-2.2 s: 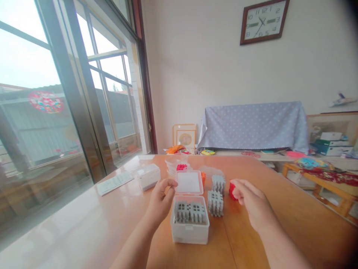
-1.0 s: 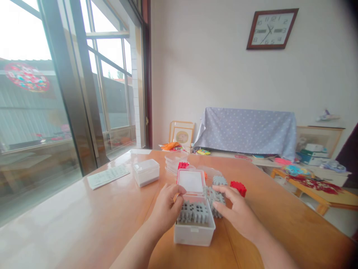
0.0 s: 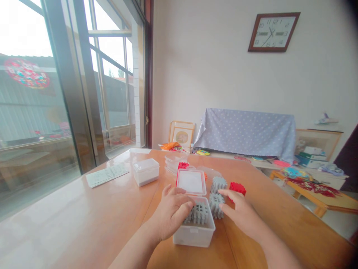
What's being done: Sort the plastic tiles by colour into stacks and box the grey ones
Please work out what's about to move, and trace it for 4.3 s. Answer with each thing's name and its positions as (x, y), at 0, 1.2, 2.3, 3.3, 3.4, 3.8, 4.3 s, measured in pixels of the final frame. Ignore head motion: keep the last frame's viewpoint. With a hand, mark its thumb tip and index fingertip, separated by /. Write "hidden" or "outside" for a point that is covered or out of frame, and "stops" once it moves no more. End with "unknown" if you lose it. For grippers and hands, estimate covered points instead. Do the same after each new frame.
grey lattice tile: hidden hidden (215, 202) (205, 210) (200, 212) (195, 211) (196, 208)
left hand: (190, 202)/(198, 211) (170, 186)/(177, 195) (171, 185)/(177, 195) stops
right hand: (223, 205)/(219, 192) (189, 211)/(186, 203) (222, 208)/(218, 193) (206, 212)/(201, 206) (203, 215)/(199, 208) (204, 213)/(199, 211) (222, 200)/(217, 192)

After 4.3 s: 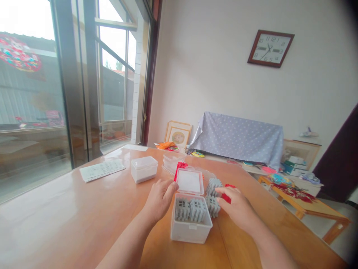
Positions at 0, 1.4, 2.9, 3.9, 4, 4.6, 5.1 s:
stack of grey tiles: (213, 206) hidden (211, 205) (214, 217) (215, 219) (216, 222) (216, 222)
grey lattice tile: hidden hidden hidden hidden hidden (216, 217) (220, 205)
right hand: (219, 200)/(215, 192) (191, 206)/(185, 200) (212, 216)/(213, 192) (218, 233)/(213, 212) (218, 237)/(213, 214) (220, 228)/(216, 212) (224, 207)/(222, 201)

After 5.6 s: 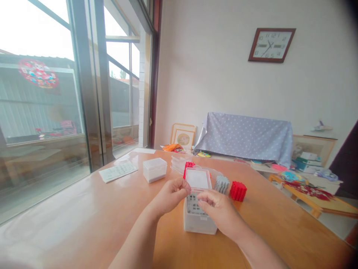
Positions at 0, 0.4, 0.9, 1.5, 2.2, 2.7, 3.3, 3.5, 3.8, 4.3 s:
grey lattice tile: hidden hidden hidden hidden hidden (225, 226) (225, 226) (225, 226) (226, 227) (232, 219)
left hand: (189, 192)/(190, 195) (192, 206)/(196, 208) (191, 207)/(197, 211) (193, 207)/(197, 211) (195, 207)/(197, 209) (195, 206)/(197, 208) (195, 206)/(196, 209) stops
right hand: (200, 203)/(197, 201) (202, 209)/(199, 216) (202, 209)/(203, 219) (224, 196)/(219, 193) (225, 216)/(222, 210) (225, 211)/(224, 211) (229, 224)/(233, 223) (228, 219)/(234, 223) (228, 222)/(235, 225) (237, 213)/(234, 209)

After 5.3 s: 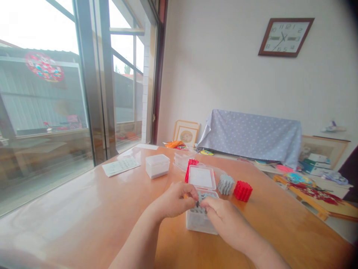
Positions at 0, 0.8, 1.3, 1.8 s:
grey lattice tile: hidden (230, 223) (230, 224) (219, 200)
right hand: (209, 209)/(201, 209) (235, 211)/(236, 211) (234, 222)/(237, 224) (228, 201)/(228, 204)

